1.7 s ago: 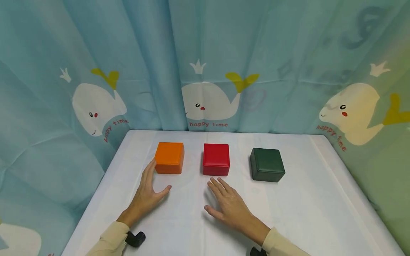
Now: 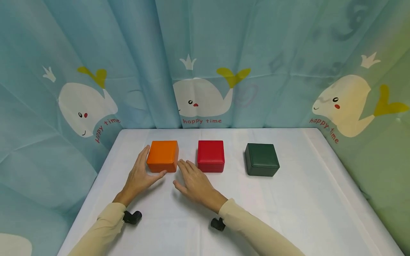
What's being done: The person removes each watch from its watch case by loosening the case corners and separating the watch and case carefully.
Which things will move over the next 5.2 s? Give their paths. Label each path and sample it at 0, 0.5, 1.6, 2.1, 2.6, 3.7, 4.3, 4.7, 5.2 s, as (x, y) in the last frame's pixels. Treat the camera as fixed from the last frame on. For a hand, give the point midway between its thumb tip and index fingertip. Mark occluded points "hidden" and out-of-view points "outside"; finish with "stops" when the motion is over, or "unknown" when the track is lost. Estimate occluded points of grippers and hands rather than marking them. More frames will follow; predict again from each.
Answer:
left hand: (155, 159) (157, 158) (163, 155) (163, 154) (163, 155) (163, 153) (163, 151) stops
right hand: (175, 173) (173, 169) (171, 165) stops

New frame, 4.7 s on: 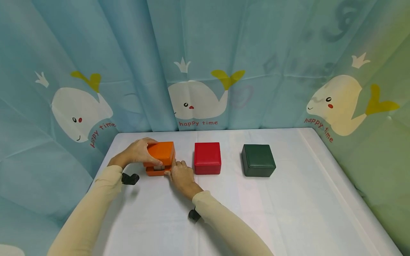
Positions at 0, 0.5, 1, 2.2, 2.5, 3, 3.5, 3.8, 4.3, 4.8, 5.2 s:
orange watch box: (161, 159) (161, 158) (160, 157) (161, 156) (160, 155) (161, 153) stops
left hand: (159, 153) (159, 151) (159, 149) (158, 141) (156, 139) (156, 136) (153, 128) (155, 130) (156, 130) (148, 127) (146, 131)

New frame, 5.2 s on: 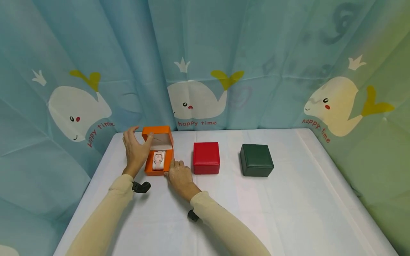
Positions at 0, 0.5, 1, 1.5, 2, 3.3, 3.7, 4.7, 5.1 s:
pink wristwatch: (158, 158) (158, 158) (158, 158) (158, 159) (157, 161) (156, 162) (157, 160) (161, 163) (167, 168)
white watch cushion: (162, 160) (162, 160) (162, 159) (162, 159) (161, 159) (159, 160) (160, 156) (165, 159) (170, 166)
left hand: (145, 130) (155, 149) (159, 158) (159, 159) (160, 160) (158, 161) (159, 158) (161, 159) (168, 166)
right hand: (169, 166) (169, 166) (169, 166) (168, 166) (169, 167) (169, 167) (169, 167) (175, 167) (179, 172)

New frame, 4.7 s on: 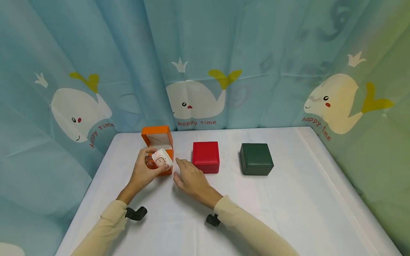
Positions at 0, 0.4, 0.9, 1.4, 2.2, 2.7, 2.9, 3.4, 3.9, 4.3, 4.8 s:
pink wristwatch: (161, 162) (166, 168) (174, 176) (181, 183) (185, 189) (185, 189) (185, 189) (184, 189) stops
white watch cushion: (165, 159) (169, 166) (178, 176) (183, 184) (187, 191) (187, 192) (187, 192) stops
left hand: (161, 159) (167, 165) (175, 175) (181, 182) (185, 191) (184, 191) (183, 191) (182, 191) (182, 190) (186, 192) (186, 192)
right hand: (174, 167) (178, 171) (180, 178) (181, 185) (183, 193) (184, 193) (183, 192) (186, 187) stops

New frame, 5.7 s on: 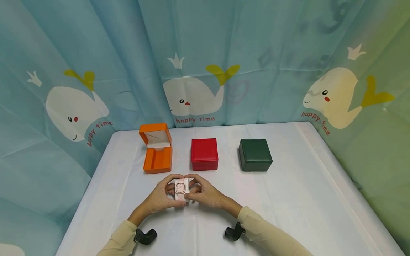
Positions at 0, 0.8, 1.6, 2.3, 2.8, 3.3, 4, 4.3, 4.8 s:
left hand: (184, 192) (183, 192) (182, 191) (182, 183) stops

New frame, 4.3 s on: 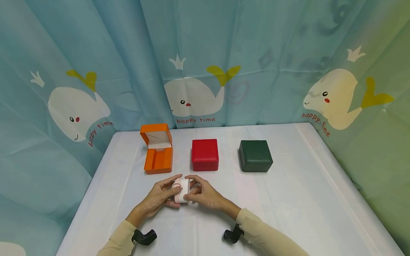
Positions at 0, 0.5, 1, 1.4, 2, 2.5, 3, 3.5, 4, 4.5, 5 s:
pink wristwatch: (176, 188) (176, 188) (175, 188) (168, 178) (165, 179) (165, 181) (165, 184) (165, 193) (157, 196) stops
left hand: (181, 183) (180, 183) (179, 183) (170, 174) (164, 173) (164, 175) (164, 177) (163, 179) (161, 179) (159, 179) (156, 182)

